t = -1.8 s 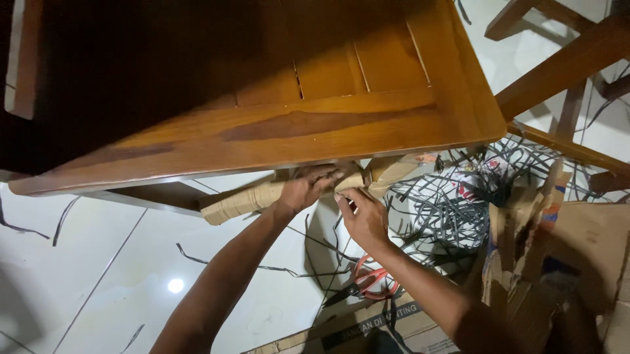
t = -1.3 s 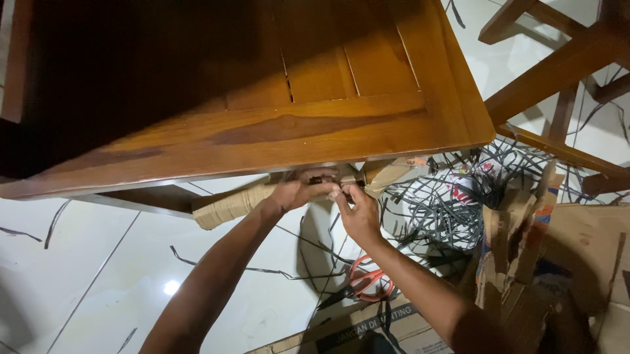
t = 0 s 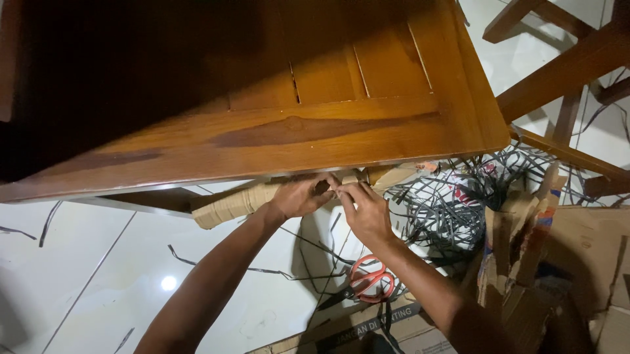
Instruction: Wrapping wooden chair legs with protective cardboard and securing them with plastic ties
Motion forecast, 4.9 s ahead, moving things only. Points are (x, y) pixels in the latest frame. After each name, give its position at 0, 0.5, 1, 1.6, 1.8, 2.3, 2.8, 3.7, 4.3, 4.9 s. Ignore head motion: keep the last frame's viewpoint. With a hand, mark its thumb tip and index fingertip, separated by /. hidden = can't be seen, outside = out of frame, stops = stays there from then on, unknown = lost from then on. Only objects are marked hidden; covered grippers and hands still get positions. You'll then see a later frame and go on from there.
left hand: (334, 196)/(330, 193) (344, 191)/(331, 192) (331, 199)/(334, 190) (330, 181)/(326, 183) (333, 177)/(326, 181) (331, 178)/(332, 175) (326, 184)/(334, 172) (336, 194)/(330, 194) (327, 193)/(329, 187) (326, 198)/(325, 199)
right hand: (340, 193)/(340, 190) (341, 194)/(340, 191) (343, 196)/(340, 193) (345, 203)/(342, 200) (342, 205)/(341, 206) (341, 206)/(341, 209) (340, 207)/(340, 213) (346, 208)/(341, 196) (333, 197)/(333, 197) (335, 197)/(337, 196)

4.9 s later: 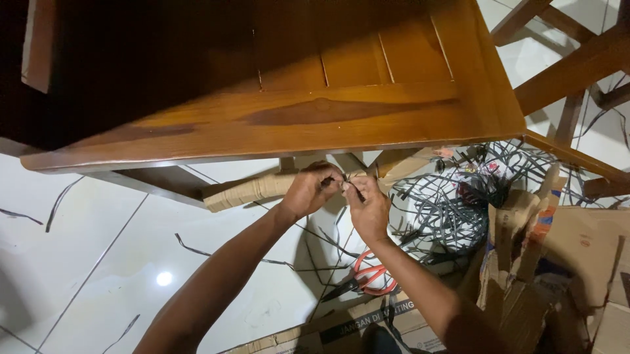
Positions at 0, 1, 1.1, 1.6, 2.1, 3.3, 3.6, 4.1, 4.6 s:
black plastic tie: (348, 183) (344, 179) (344, 178) (345, 179) (346, 186) (345, 208) (339, 197) stops
left hand: (339, 186)/(339, 186) (337, 182)/(337, 183) (337, 184)/(337, 183) (341, 183)/(340, 184) (341, 177)/(339, 181) (316, 202)/(330, 190) (297, 238)/(307, 227) (269, 232)/(276, 217) (287, 266)/(290, 259)
right hand: (348, 185)/(350, 184) (349, 186)/(346, 181) (349, 183)/(347, 179) (347, 186)/(345, 181) (350, 198)/(348, 194) (347, 243)/(345, 245) (342, 264)/(336, 259) (342, 268)/(336, 265) (318, 265)/(309, 260)

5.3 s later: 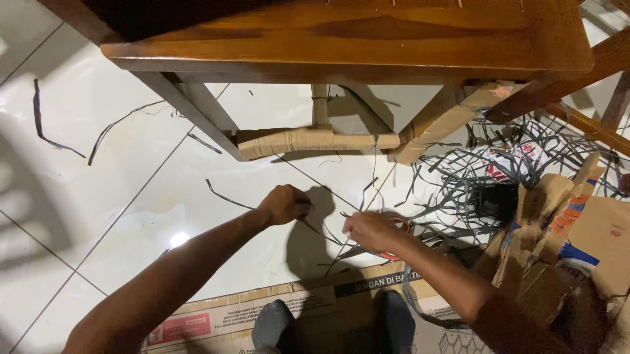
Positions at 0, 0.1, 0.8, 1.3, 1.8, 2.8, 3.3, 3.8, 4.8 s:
black plastic tie: (346, 216) (347, 215) (339, 201) (339, 193) (347, 183) (334, 182) (359, 161) (347, 172) (314, 137)
creased cardboard strip: (317, 141) (317, 141) (317, 141) (317, 141) (317, 141) (322, 135) (321, 134) (320, 136) (327, 133)
left hand: (309, 209)/(306, 212) (300, 211)/(298, 213) (316, 211)/(318, 202) (337, 186)/(338, 187) (314, 169)/(316, 151) (299, 138)/(294, 138) (306, 149)/(300, 129) (302, 151)/(294, 141) (308, 128)/(302, 133)
right hand: (352, 235)/(348, 232) (360, 245)/(354, 242) (360, 214)/(356, 214) (347, 204)/(346, 204) (350, 191)/(349, 191) (346, 191)/(341, 188) (366, 167)/(358, 160) (355, 180)/(347, 174) (321, 146)/(323, 146)

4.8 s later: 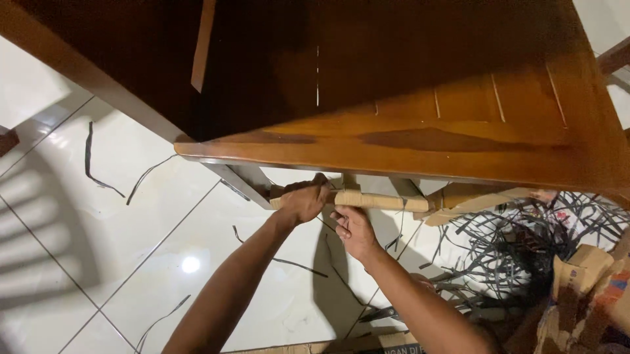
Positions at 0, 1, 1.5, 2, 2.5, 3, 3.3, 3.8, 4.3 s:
left hand: (328, 190)/(320, 191) (335, 188)/(330, 190) (334, 201)/(332, 201) (334, 202)/(332, 202) (331, 203)/(330, 200) (331, 201)/(333, 197) (329, 197)/(331, 195) (335, 206)/(326, 203) (325, 191)/(323, 192)
right hand: (339, 207)/(341, 207) (335, 213)/(335, 211) (343, 205)/(342, 203) (335, 214)/(334, 214) (340, 203)/(339, 200) (339, 202)/(341, 199) (340, 204)/(338, 201) (342, 201)/(337, 200) (347, 228)/(346, 228)

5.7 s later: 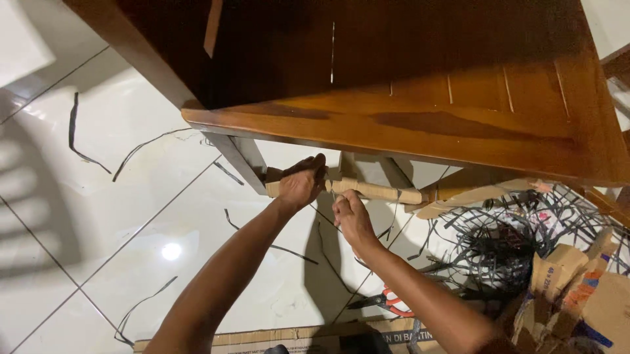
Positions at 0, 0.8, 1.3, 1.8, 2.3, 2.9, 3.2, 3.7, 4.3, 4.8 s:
left hand: (325, 178)/(323, 159) (332, 184)/(336, 181) (330, 188)/(335, 176) (337, 181)/(335, 186) (317, 187)/(303, 173) (329, 188)/(326, 191) (330, 187)/(329, 190) (333, 190)/(330, 187) (328, 189)/(327, 189) (324, 190)/(324, 188)
right hand: (342, 199)/(339, 206) (340, 204)/(340, 201) (338, 202)/(334, 200) (338, 200)/(333, 193) (337, 196)/(335, 196) (337, 196)/(337, 199) (336, 199)/(337, 200) (336, 193)/(334, 195) stops

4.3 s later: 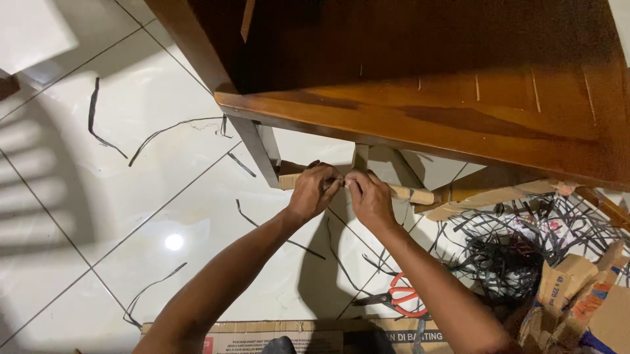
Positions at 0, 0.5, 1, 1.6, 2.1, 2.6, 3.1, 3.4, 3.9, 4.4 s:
black plastic tie: (344, 181) (339, 181) (341, 178) (343, 187) (343, 192) stops
long black plastic tie: (289, 241) (289, 241) (289, 241) (289, 241) (289, 241) (289, 241) (286, 252) (291, 263) (309, 270) (328, 265)
left hand: (340, 180)/(339, 180) (336, 181)/(336, 179) (338, 184)/(335, 182) (340, 184)/(337, 184) (341, 181)/(340, 179) (334, 184)/(337, 179) (309, 241)/(315, 233) (301, 270)/(310, 253) (313, 243)/(312, 231) (330, 233)/(327, 237)
right hand: (348, 181)/(348, 179) (346, 184)/(344, 182) (347, 182)/(344, 180) (348, 200)/(347, 198) (348, 212)/(345, 212) (348, 219)/(349, 223) (334, 277)/(321, 270) (344, 271)/(327, 261) (340, 235)/(328, 228) (343, 233)/(329, 225)

